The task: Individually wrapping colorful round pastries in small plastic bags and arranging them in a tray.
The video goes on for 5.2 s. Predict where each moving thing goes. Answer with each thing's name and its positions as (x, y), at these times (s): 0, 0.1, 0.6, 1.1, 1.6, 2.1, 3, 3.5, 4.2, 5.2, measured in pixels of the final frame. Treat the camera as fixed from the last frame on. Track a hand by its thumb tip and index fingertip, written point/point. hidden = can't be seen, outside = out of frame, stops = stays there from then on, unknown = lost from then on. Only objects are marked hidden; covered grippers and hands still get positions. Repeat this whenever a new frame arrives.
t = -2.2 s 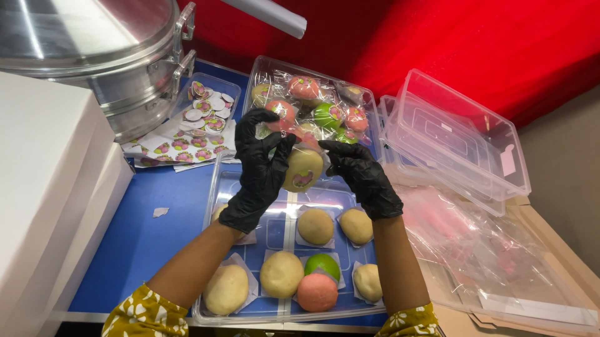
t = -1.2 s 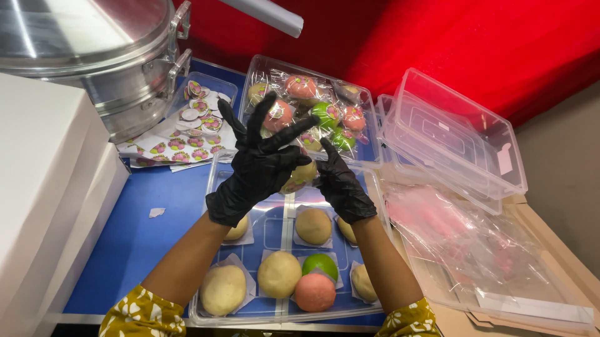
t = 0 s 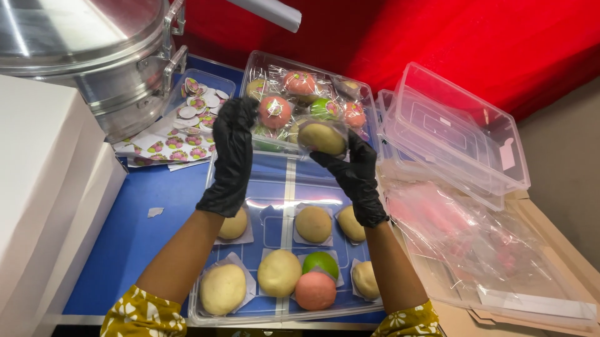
cream bun in clear bag with sticker: (322, 138) (328, 141) (289, 142) (293, 146) (303, 172) (306, 168) (309, 147) (302, 164) (309, 153) (300, 148)
left hand: (253, 112)/(262, 109) (273, 137)/(295, 140) (284, 122)/(282, 119) (286, 134)/(286, 129) (297, 151)/(295, 157) (296, 150)/(300, 155) (270, 118)/(276, 109) (261, 96)/(271, 81) (233, 117)/(270, 116) (310, 130)/(295, 134)
right hand: (314, 161)/(335, 129) (311, 157)/(336, 124) (339, 148)/(325, 128) (297, 156)/(309, 140) (332, 150)/(336, 142) (370, 130)/(382, 100) (332, 136)/(332, 123) (315, 146)/(314, 135) (330, 135)/(331, 126) (345, 136)/(349, 107)

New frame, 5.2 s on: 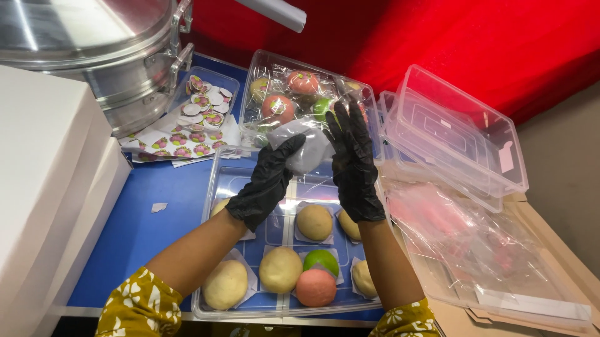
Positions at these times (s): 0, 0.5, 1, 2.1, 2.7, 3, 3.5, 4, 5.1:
cream bun in clear bag with sticker: (303, 146) (294, 155) (301, 146) (312, 153) (316, 171) (314, 177) (305, 163) (311, 174) (327, 130)
left hand: (312, 128)/(297, 132) (303, 135)/(293, 142) (298, 131)/(294, 131) (301, 140)/(301, 130) (299, 128)/(301, 134) (305, 137)/(302, 142) (280, 128)/(284, 124) (277, 138)/(289, 139) (317, 147)/(312, 123)
right hand: (347, 135)/(351, 106) (309, 145)/(305, 125) (362, 139)/(349, 105) (329, 137)/(325, 116) (339, 135)/(334, 113) (342, 144)/(336, 121) (334, 142)/(332, 126) (352, 160)/(350, 146) (356, 154)/(352, 148)

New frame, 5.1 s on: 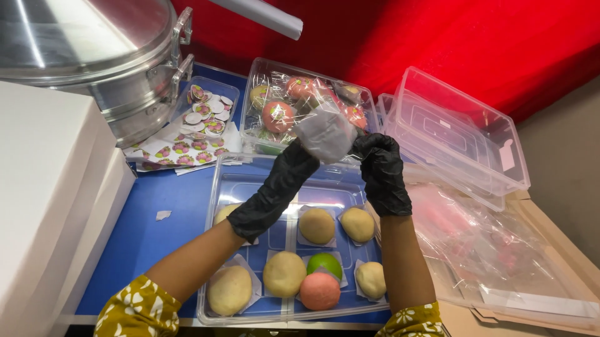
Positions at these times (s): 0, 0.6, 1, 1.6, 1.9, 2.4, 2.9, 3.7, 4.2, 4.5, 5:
cream bun in clear bag with sticker: (326, 134) (310, 137) (305, 141) (326, 183) (321, 188) (290, 131) (301, 140) (305, 125) (289, 130) (289, 128) (303, 136)
left hand: (317, 151)/(311, 127) (307, 130)/(307, 126) (319, 138)/(305, 126) (327, 193)/(334, 154) (318, 188)/(320, 164) (294, 150)/(285, 130) (293, 147)/(270, 117) (312, 145)/(302, 114) (284, 131)/(277, 123) (286, 131)/(276, 120) (302, 140)/(292, 121)
right hand: (355, 157)/(351, 151) (340, 158)/(335, 154) (332, 161)/(328, 157) (318, 169)/(322, 152) (311, 161)/(324, 139) (302, 159)/(344, 120) (307, 162)/(348, 109) (325, 141)/(366, 102) (337, 138)/(344, 132) (338, 139)/(337, 133) (341, 140)/(344, 136)

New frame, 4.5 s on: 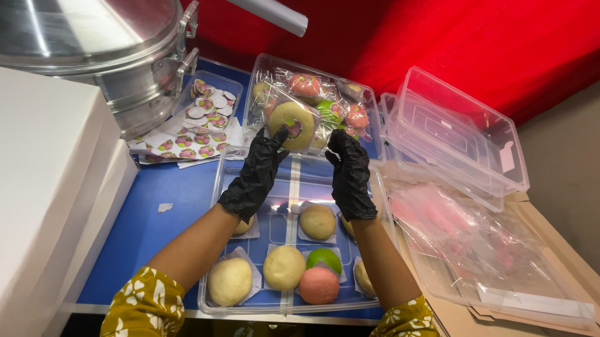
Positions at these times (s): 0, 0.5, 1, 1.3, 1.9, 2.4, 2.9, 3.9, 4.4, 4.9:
cream bun in clear bag with sticker: (292, 125) (306, 134) (303, 144) (292, 141) (300, 152) (315, 152) (316, 143) (349, 99) (367, 105) (367, 105)
small clear plastic bag: hidden hidden hidden hidden hidden hidden hidden hidden (421, 179) (332, 124)
left hand: (289, 127)/(279, 117) (304, 137)/(295, 118) (274, 121)/(275, 117) (275, 127)/(275, 120) (284, 128)/(283, 117) (298, 149)/(292, 147) (306, 137)/(299, 124) (344, 90)/(346, 57) (345, 134)/(338, 109) (313, 134)/(310, 126)
right hand: (340, 137)/(340, 131) (343, 138)/(346, 134) (342, 135)/(347, 130) (337, 137)/(339, 130) (347, 137)/(353, 134) (345, 134)/(353, 133) (348, 117)/(355, 114) (420, 211)/(416, 193) (440, 170)/(432, 168) (342, 147)/(347, 138)

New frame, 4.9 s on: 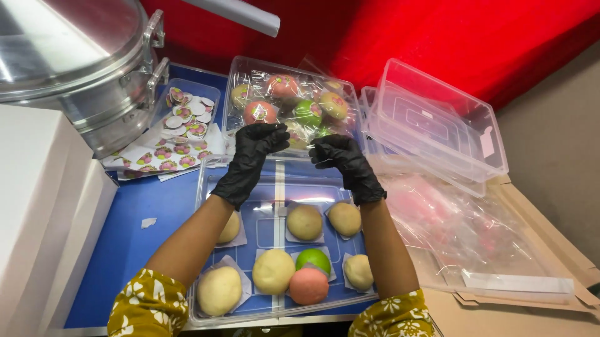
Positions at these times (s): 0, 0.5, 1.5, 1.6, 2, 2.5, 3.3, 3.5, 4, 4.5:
small clear plastic bag: (305, 122) (305, 149) (293, 170) (292, 171) (290, 178) (285, 198) (286, 174) (281, 158) (256, 140) (236, 135)
left hand: (286, 133)/(282, 126) (286, 134)/(284, 137) (295, 140)/(299, 138) (300, 143)/(303, 143) (294, 138)/(297, 135) (306, 168)/(317, 134) (255, 121)/(269, 108) (249, 118)/(263, 116) (234, 118)/(245, 113) (223, 113)/(235, 106)
right hand: (317, 144)/(321, 135) (330, 145)/(333, 137) (302, 150)/(305, 139) (297, 153)/(305, 140) (293, 157)/(296, 151) (286, 174)/(281, 169) (274, 186)/(275, 170) (274, 183)/(272, 165) (267, 185)/(273, 185) (225, 213)/(230, 195)

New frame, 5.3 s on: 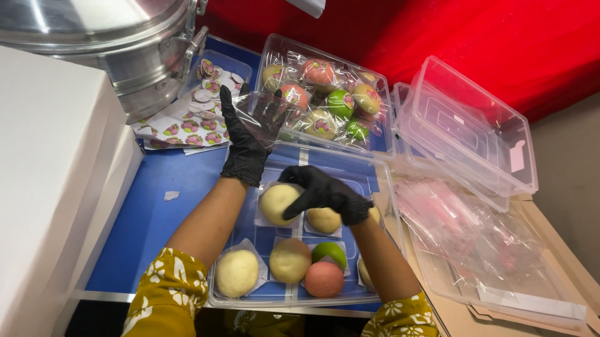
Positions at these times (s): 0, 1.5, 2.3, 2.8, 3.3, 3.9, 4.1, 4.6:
small clear plastic bag: (262, 117) (319, 133) (320, 144) (325, 148) (330, 146) stops
plain cream bun on paper square: (280, 203) (341, 143) (329, 152) (323, 156) (326, 144) (326, 139) stops
left hand: (245, 94)/(246, 85) (310, 150)/(294, 84) (297, 121)/(305, 117) (313, 130)/(321, 122) (322, 147)/(319, 128) (336, 147)/(324, 139) (320, 131)/(308, 133) (330, 146)/(311, 143)
right hand: (274, 216)/(271, 185) (343, 165)/(353, 140) (351, 146)/(345, 143) (343, 156)/(344, 139) (333, 149)/(348, 131) (329, 148)/(345, 134) (333, 147)/(346, 138) (344, 146)/(350, 144)

